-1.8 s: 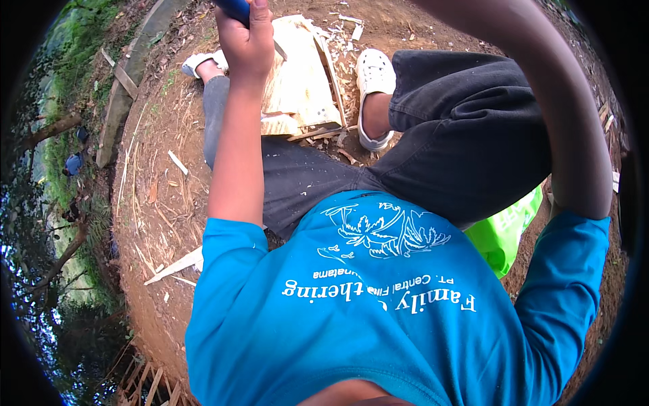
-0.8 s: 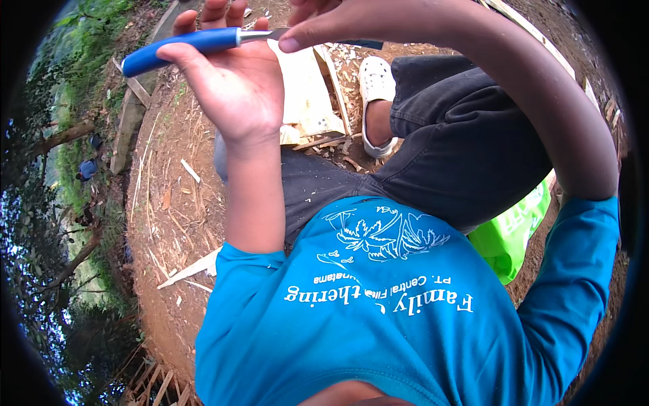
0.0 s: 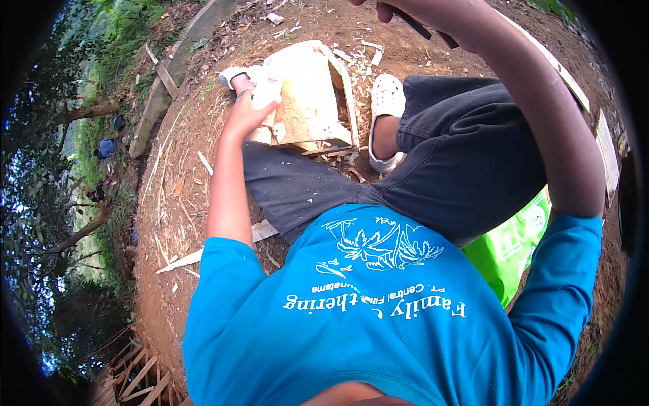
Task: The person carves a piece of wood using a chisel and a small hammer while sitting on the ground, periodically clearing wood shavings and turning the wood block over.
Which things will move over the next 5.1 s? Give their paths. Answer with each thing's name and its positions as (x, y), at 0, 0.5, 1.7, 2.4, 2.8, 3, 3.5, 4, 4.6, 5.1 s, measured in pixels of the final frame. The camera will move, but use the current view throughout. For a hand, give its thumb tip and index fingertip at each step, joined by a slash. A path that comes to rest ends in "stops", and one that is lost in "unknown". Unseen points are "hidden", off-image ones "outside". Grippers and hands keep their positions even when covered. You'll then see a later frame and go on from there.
blue-handled chisel: (408, 20) (413, 20) (431, 27) (421, 15) (431, 14) outside outside outside (333, 15) (343, 16)
small hammer with brown handle: (446, 39) (452, 39) (459, 39) (463, 35) (464, 33) outside outside outside (372, 27) (374, 22)
small carved wood block: (266, 107) (290, 106) (300, 101) (303, 93) (306, 89) (313, 89) (282, 98) (275, 87) (294, 103) (303, 111)
left hand: (268, 103)/(259, 90) (301, 108)/(289, 78) (284, 106)/(309, 82) (282, 105)/(299, 76) (290, 99)/(307, 75) (297, 105)/(320, 72) (272, 111)/(296, 74) (277, 107)/(286, 59) (280, 106)/(311, 60) (280, 119)/(303, 82)
right hand: outside outside outside outside outside outside outside (304, 1)/outside outside outside

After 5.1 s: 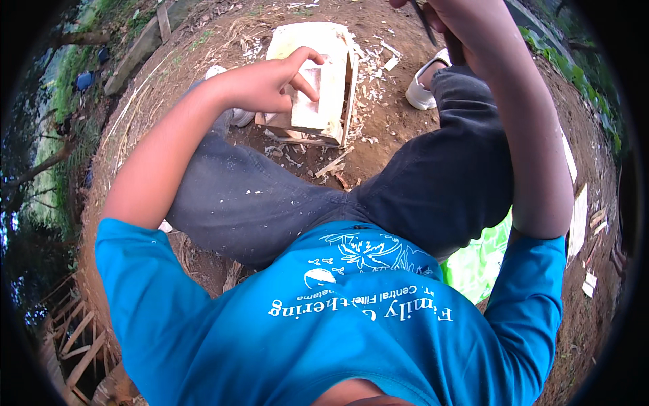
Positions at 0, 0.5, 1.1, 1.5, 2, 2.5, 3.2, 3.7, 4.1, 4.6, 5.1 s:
blue-handled chisel: (422, 20) (417, 17) (429, 22) (417, 19) (375, 11) outside outside outside outside (366, 10) outside
small hammer with brown handle: (453, 46) (450, 47) (459, 49) (449, 49) (417, 51) (389, 49) outside outside outside (405, 27) (490, 16)
small carved wood block: (308, 96) (313, 91) (318, 96) (290, 91) (296, 52) (298, 54) (314, 57) (317, 52) (325, 46) (396, 73) (415, 62)
left hand: (280, 98)/(319, 65) (273, 52)/(293, 37) (300, 120)/(338, 74) (276, 97)/(309, 59) (282, 51)/(303, 11) (302, 49)/(310, 8) (315, 53)/(312, 10) outside outside (360, 63)/(375, 31) (406, 72)/(409, 55)

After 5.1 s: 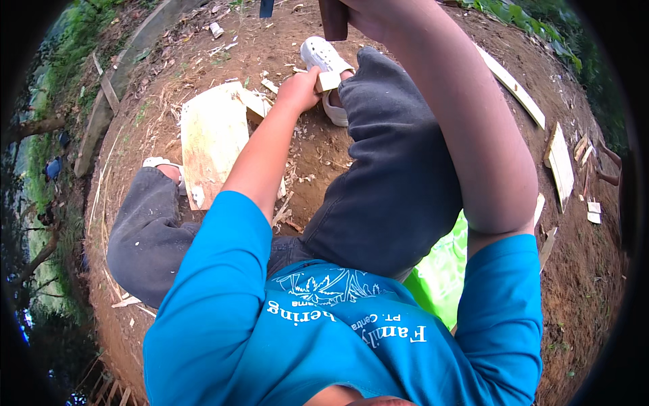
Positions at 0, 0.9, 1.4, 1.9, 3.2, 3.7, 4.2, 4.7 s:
blue-handled chisel: (267, 7) (251, 32) (222, 76) (159, 112) (169, 103) (177, 107) (166, 103) (176, 99)
small hammer with brown handle: (333, 18) (324, 30) (291, 83) (179, 93) (270, 70) (341, 142) (342, 110) hidden
small carved wood block: (322, 81) (197, 174) (206, 177) (198, 180) stops
left hand: (318, 94)/(316, 74) (214, 195)/(197, 157) (219, 169)/(200, 137) (147, 89)/(127, 73) (178, 95)/(161, 87) (189, 98)/(167, 95) (171, 87)/(154, 86) (183, 91)/(164, 90)
right hand: outside outside (194, 27)/(205, 23) (162, 123)/(174, 113) (215, 82)/(241, 80) (123, 65)/(161, 55) (161, 69)/(194, 65) (160, 64)/(204, 62)

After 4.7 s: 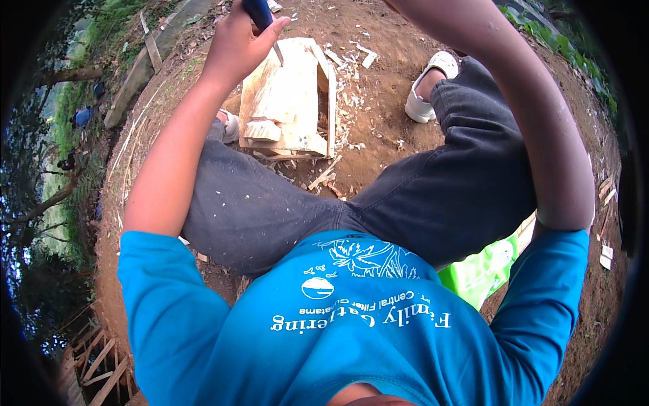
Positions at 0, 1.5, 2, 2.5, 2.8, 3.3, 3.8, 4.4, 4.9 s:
blue-handled chisel: (267, 27) (247, 34) (240, 37) (241, 35) (239, 39) (237, 43) (232, 45) (237, 46) (239, 45)
left hand: (277, 22)/(257, 17) (262, 23)/(238, 17) (249, 31)/(228, 21) (248, 29)/(227, 24) (247, 23)/(225, 21) (244, 33)/(221, 29) (241, 32)/(219, 27) (240, 34)/(217, 30) (240, 33)/(219, 33)
right hand: outside outside outside outside/(310, 3) outside outside outside/(284, 4) outside/(274, 4) (261, 5)/(280, 9)

